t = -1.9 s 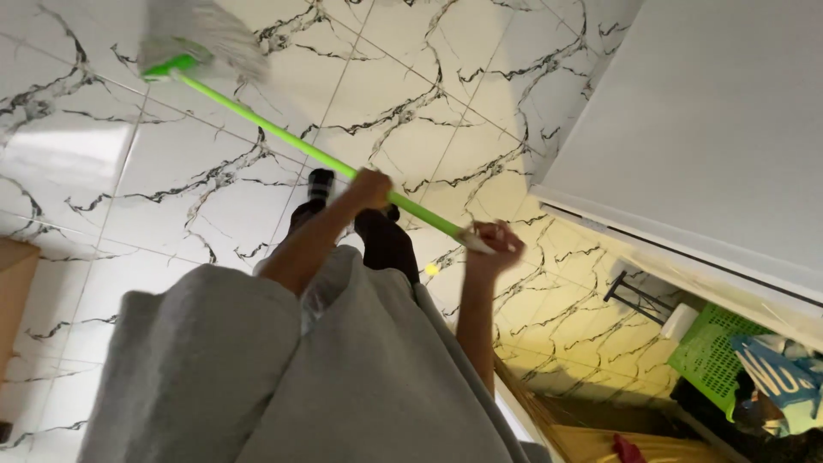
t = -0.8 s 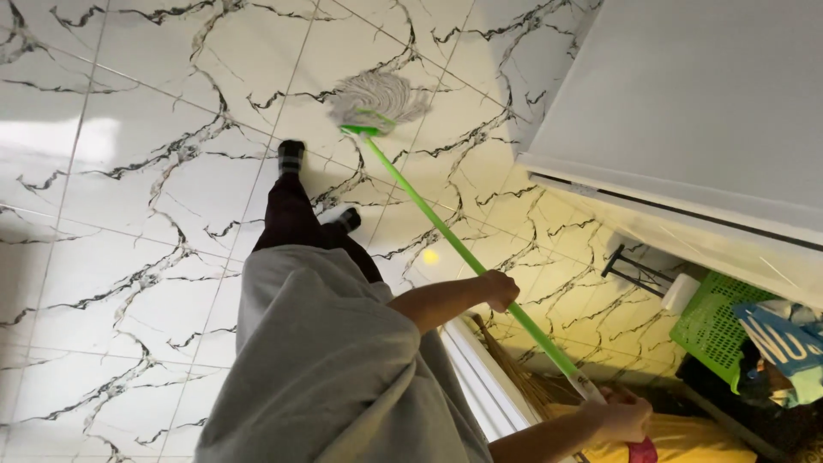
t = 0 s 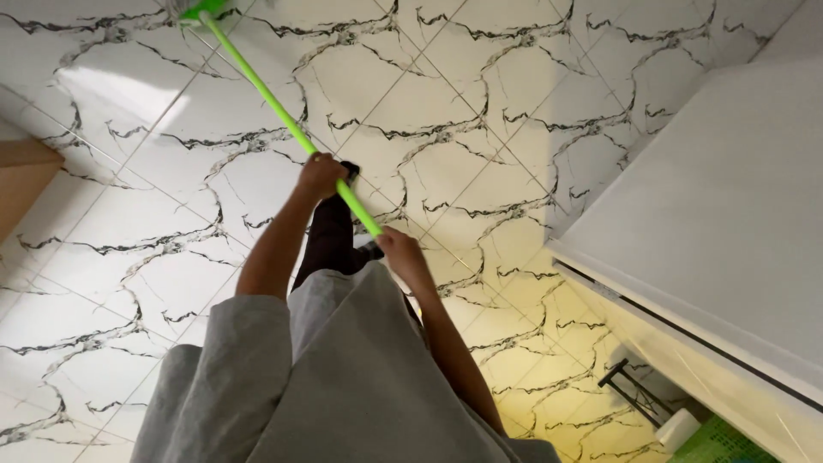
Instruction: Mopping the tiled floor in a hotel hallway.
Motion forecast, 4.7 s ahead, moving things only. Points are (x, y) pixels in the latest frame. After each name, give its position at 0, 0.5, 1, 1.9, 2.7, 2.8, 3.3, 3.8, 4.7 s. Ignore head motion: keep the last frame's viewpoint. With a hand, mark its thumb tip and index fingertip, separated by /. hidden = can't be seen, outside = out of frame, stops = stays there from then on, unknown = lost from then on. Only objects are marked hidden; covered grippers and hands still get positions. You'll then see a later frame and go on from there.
green-handled string mop: (274, 104) (483, 276) (522, 368) (281, 164) (457, 360) (452, 357) (354, 235) (202, 165) (452, 388)
left hand: (337, 184)/(341, 182) (504, 358)/(505, 360) (501, 436)/(504, 435) (318, 228)/(321, 226) (453, 430)/(456, 434) (452, 437)/(456, 442) (403, 320)/(406, 314) (271, 228)/(276, 227) (433, 438)/(435, 443)
right hand: (382, 238)/(385, 233) outside outside (371, 305)/(367, 305) outside outside (498, 426)/(488, 426) (337, 294)/(325, 304) outside

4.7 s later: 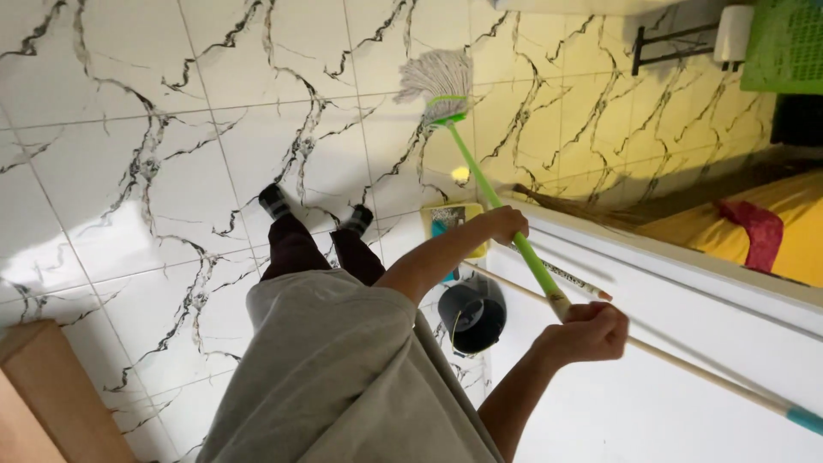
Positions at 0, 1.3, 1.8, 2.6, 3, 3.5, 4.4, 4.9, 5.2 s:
green-handled string mop: (482, 181) (283, 156) (486, 150) (372, 190) (202, 208) (404, 136) (534, 211) (431, 206) (267, 222)
left hand: (514, 238)/(519, 239) (375, 182)/(372, 180) (508, 215)/(512, 211) (442, 230)/(442, 224) (279, 231)/(287, 220) (451, 196)/(455, 172) (533, 281)/(539, 268) (478, 253)/(473, 240) (330, 243)/(322, 231)
right hand: (613, 310)/(598, 314) (480, 208)/(481, 215) (588, 287)/(571, 290) (608, 261)/(590, 263) (396, 255)/(382, 248) (588, 251)/(611, 242) (631, 349)/(621, 351) (599, 298)/(601, 299) (429, 270)/(424, 271)

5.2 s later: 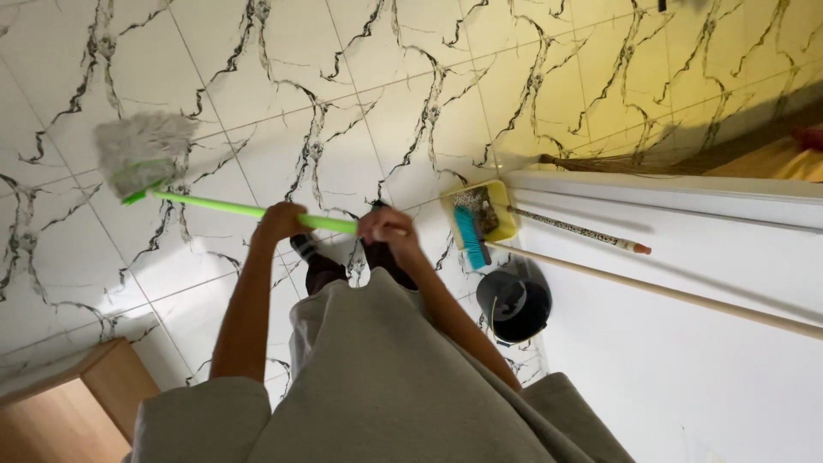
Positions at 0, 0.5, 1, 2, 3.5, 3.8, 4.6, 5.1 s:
green-handled string mop: (231, 207) (378, 181) (516, 187) (218, 227) (130, 267) (125, 295) (358, 297) (176, 305)
left hand: (316, 230)/(307, 220) (437, 216)/(434, 215) (519, 254)/(523, 249) (303, 248)/(295, 247) (244, 245)/(244, 240) (239, 260)/(234, 256) (443, 328)/(449, 322) (278, 254)/(277, 251)
right hand: (382, 229)/(379, 232) (544, 268)/(542, 277) (554, 322)/(553, 323) (382, 252)/(385, 270) (295, 245)/(305, 257) (274, 270)/(288, 281) unknown

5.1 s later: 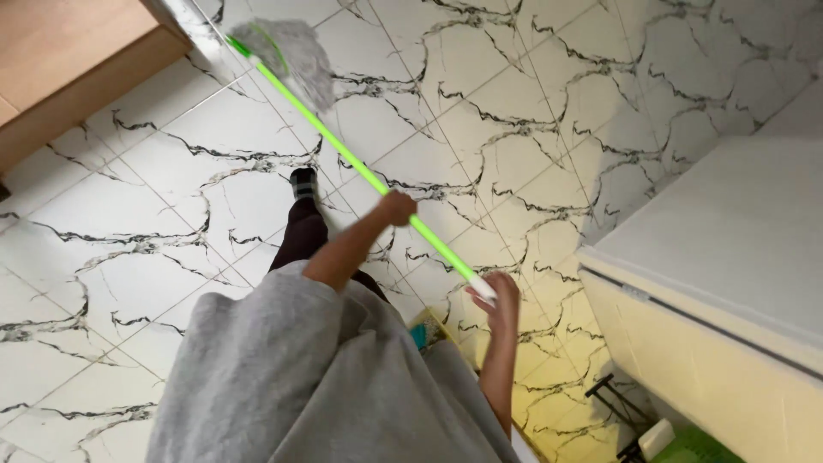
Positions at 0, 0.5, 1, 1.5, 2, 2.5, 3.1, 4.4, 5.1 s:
green-handled string mop: (341, 149) (239, 70) (392, 198) (318, 74) (225, 19) (338, 115) outside (163, 178) (351, 104)
left hand: (403, 221)/(403, 218) (316, 162)/(316, 154) (444, 294)/(446, 288) (391, 159)/(393, 156) (311, 119)/(316, 112) (427, 227)/(429, 217) (351, 26)/(348, 8) (286, 137)/(279, 145) (473, 100)/(467, 102)
right hand: (494, 277)/(488, 274) (369, 213)/(368, 204) (518, 341)/(522, 334) (438, 208)/(450, 200) (330, 159)/(336, 135) (470, 265)/(470, 255) (400, 52)/(397, 28) (356, 47)/(330, 56) unknown

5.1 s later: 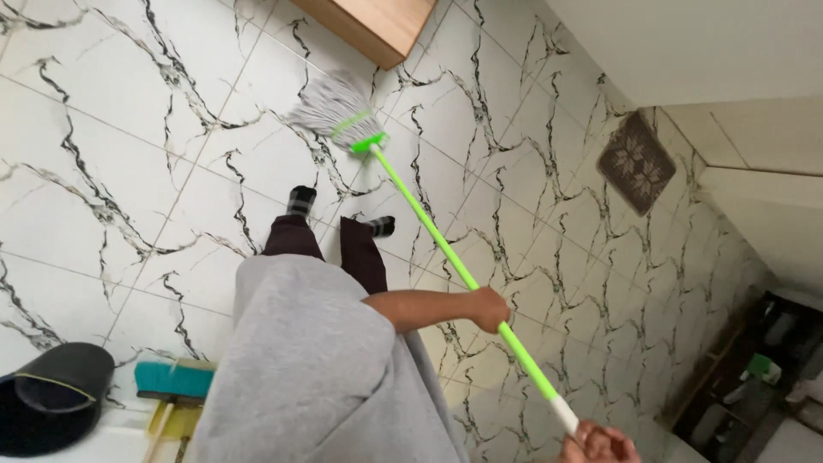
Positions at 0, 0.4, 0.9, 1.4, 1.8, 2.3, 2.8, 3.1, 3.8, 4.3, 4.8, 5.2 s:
green-handled string mop: (437, 237) (439, 253) (268, 102) (205, 101) (168, 121) outside outside outside outside hidden hidden outside
left hand: (493, 327)/(488, 322) (495, 344)/(495, 337) (356, 166)/(360, 164) (311, 107)/(315, 100) (315, 121)/(312, 112) (83, 150)/(71, 142) outside outside outside outside unknown

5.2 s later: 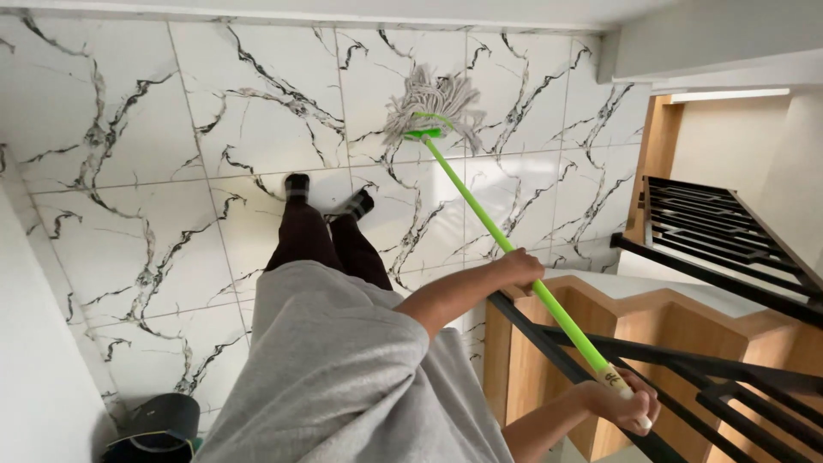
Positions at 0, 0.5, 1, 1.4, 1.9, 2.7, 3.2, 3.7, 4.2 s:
green-handled string mop: (486, 220) (293, 128) (171, 119) (451, 168) (449, 183) (165, 169) (429, 196) (366, 182) (116, 182)
left hand: (527, 295)/(526, 284) (386, 160)/(373, 154) (285, 160)/(274, 160) (497, 236)/(498, 228) (497, 261)/(500, 254) (278, 183)/(268, 183) (506, 263)/(502, 257) (458, 232)/(458, 229) (238, 191)/(233, 187)
right hand: (649, 388)/(631, 385) (494, 177)/(465, 161) (343, 202)/(334, 192) (584, 322)/(567, 316) (611, 359)/(595, 353) (346, 214)/(333, 214) (627, 355)/(602, 358) (612, 284)/(585, 284) (288, 226)/(281, 228)

